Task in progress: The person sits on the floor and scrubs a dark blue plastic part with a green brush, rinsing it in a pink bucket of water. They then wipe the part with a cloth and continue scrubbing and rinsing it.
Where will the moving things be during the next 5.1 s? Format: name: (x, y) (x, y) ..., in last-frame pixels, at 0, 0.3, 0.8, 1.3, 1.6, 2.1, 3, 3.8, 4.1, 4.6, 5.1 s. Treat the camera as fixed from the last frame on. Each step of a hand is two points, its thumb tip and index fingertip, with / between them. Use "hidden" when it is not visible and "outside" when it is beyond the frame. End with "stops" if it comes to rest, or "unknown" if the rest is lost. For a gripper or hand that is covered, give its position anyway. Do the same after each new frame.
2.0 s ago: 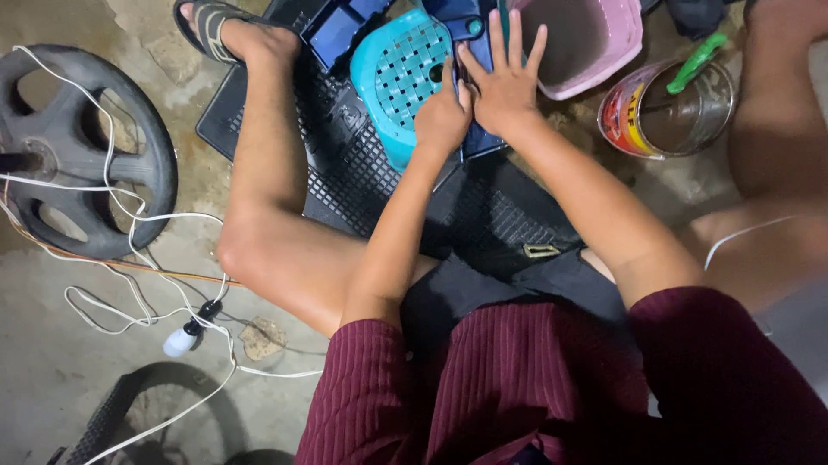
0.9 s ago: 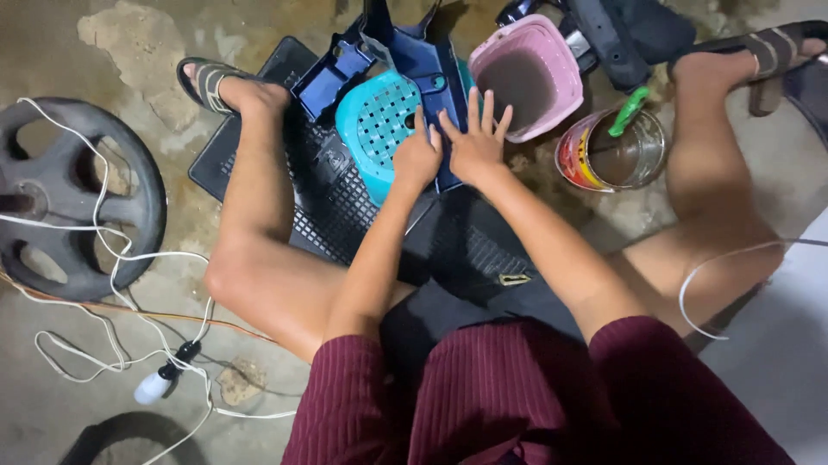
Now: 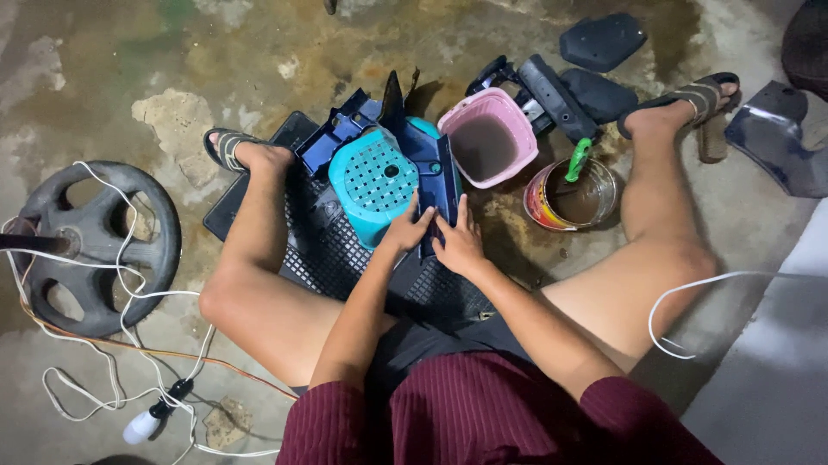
dark blue plastic panel with black edge: (427, 158) (428, 160) (428, 162) (419, 151) (405, 137) (393, 125) (397, 117) (399, 120) (397, 119) (400, 123) (402, 116)
left hand: (434, 207)/(418, 190) (435, 212)/(417, 196) (437, 210)/(419, 196) (416, 193)/(411, 189) (430, 202)/(401, 179) (415, 208)/(399, 175) (411, 198)/(395, 169) (411, 198)/(395, 174) (411, 196)/(397, 172) (406, 200)/(396, 180) (412, 197)/(399, 181)
right hand: (433, 239)/(434, 212) (433, 249)/(434, 215) (432, 250)/(436, 221) (432, 217)/(426, 194) (418, 195)/(414, 177) (411, 172)/(405, 151) (407, 166)/(398, 139) (425, 160)/(416, 142) (433, 187)/(423, 165) (425, 161)/(419, 144) (434, 183)/(427, 161)

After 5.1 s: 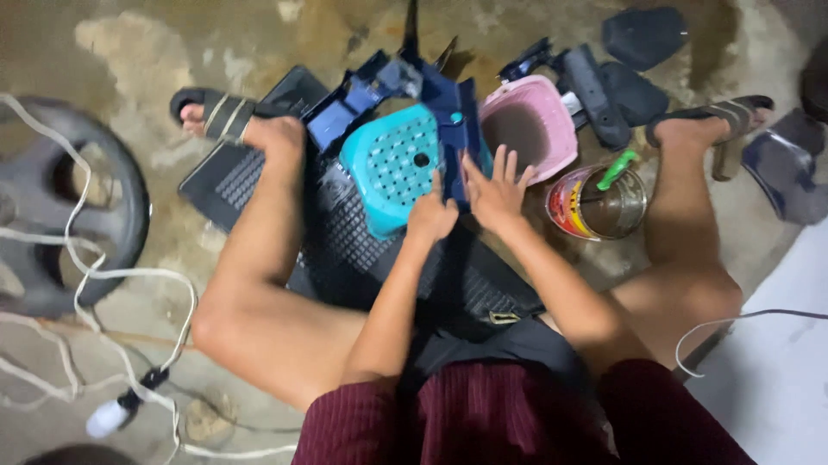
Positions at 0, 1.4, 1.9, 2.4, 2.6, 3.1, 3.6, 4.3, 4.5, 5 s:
left hand: (453, 201)/(434, 177) (458, 204)/(441, 175) (458, 202)/(443, 175) (455, 207)/(444, 183) (454, 206)/(442, 181) (461, 202)/(441, 180) (459, 201)/(443, 178) (457, 195)/(443, 174) (458, 193)/(445, 169) (463, 194)/(449, 169)
right hand: (472, 183)/(465, 157) (465, 191)/(466, 170) (458, 184)/(469, 160) (449, 166)/(466, 138) (453, 186)/(471, 158) (453, 163)/(468, 141) (457, 185)/(470, 158) (454, 162)/(467, 137) (461, 193)/(471, 159) (460, 181)/(470, 153)

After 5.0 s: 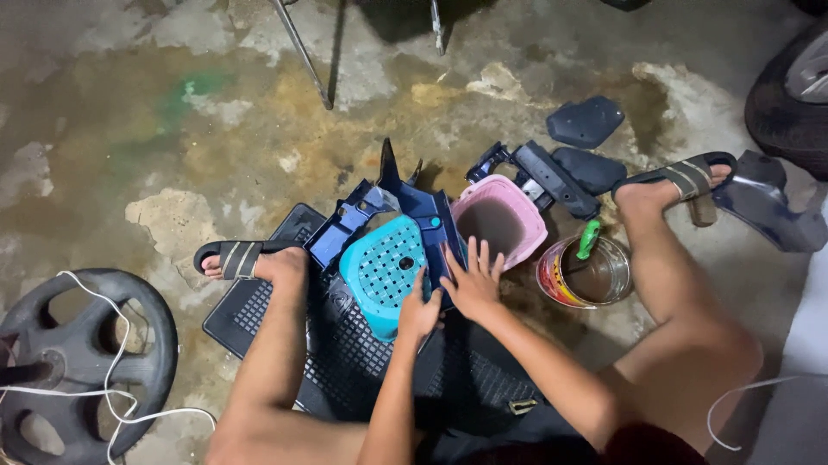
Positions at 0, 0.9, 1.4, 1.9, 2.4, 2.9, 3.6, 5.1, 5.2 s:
dark blue plastic panel with black edge: (427, 213) (432, 214) (433, 216) (430, 213) (423, 208) (427, 213) (415, 212) (407, 232) (409, 230)
right hand: (440, 278)/(446, 251) (444, 276)/(449, 253) (450, 295)/(447, 269) (443, 280)/(436, 265) (432, 258)/(426, 240) (447, 294)/(439, 279) (436, 287)/(428, 271) (433, 278)/(440, 273) (434, 277)/(444, 267)

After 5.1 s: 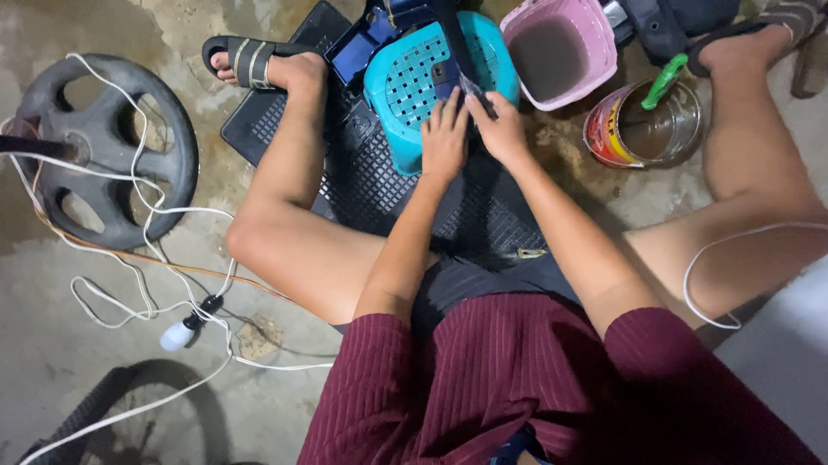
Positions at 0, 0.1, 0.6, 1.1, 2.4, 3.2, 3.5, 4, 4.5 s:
dark blue plastic panel with black edge: (449, 39) (451, 37) (446, 32) (444, 28) (434, 31) (442, 37) (445, 39) (446, 56) (450, 55)
left hand: (463, 127)/(468, 96) (466, 130)/(474, 97) (471, 100)/(464, 77) (483, 118)/(468, 74) (458, 95)/(441, 65) (452, 88)/(434, 59) (457, 100)/(440, 71) (457, 91)/(434, 66) (464, 98)/(436, 71)
right hand: (470, 99)/(478, 99) (472, 98)/(484, 94) (470, 91)/(476, 95) (469, 87)/(482, 80) (464, 88)/(476, 90) stops

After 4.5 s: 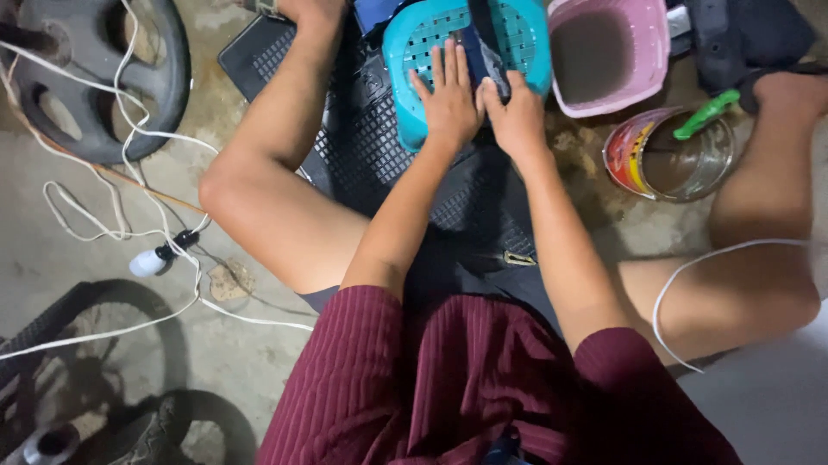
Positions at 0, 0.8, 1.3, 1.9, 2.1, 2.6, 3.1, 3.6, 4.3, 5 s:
dark blue plastic panel with black edge: (479, 31) (477, 13) (509, 32) (414, 59) (399, 57) (404, 51) (398, 47) (398, 56) (399, 62) (398, 67)
left hand: (484, 83)/(460, 45) (464, 104)/(484, 73) (500, 125)/(526, 94) (465, 139)/(476, 97) (453, 136)/(459, 95) (437, 127)/(453, 91) (437, 117)/(455, 73) (432, 128)/(446, 85) (420, 143)/(439, 96) (428, 127)/(447, 80)
right hand: (487, 80)/(501, 76) (484, 82)/(505, 38) (565, 113)/(557, 59) (513, 114)/(485, 69) (502, 96)/(471, 54) (496, 89)/(468, 46) (499, 83)/(469, 43) (496, 84)/(466, 46) (501, 84)/(470, 50) (502, 89)/(467, 66)

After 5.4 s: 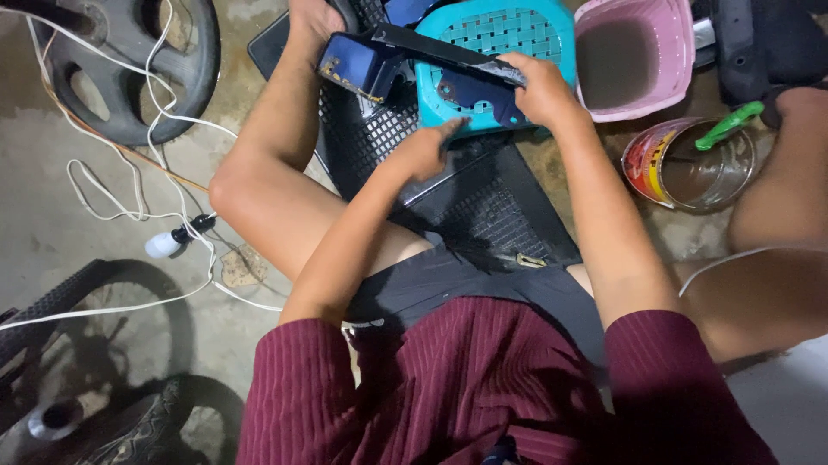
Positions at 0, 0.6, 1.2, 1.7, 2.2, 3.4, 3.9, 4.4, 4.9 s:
dark blue plastic panel with black edge: (424, 62) (458, 59) (446, 84) (443, 91) (433, 87) (454, 78) stops
left hand: (436, 158)/(468, 116) (480, 133)/(502, 115) (520, 144)/(539, 118) (526, 135)/(534, 112) (509, 140)/(524, 115) (468, 60)/(482, 48) (480, 64)/(481, 52) stops
right hand: (520, 86)/(496, 60) (554, 42)/(558, 32) (551, 80)/(546, 53) (532, 79)/(539, 54) (531, 88)/(535, 80) (541, 120)/(536, 62) (555, 121)/(533, 73) (538, 121)/(536, 83) (540, 124)/(533, 82)

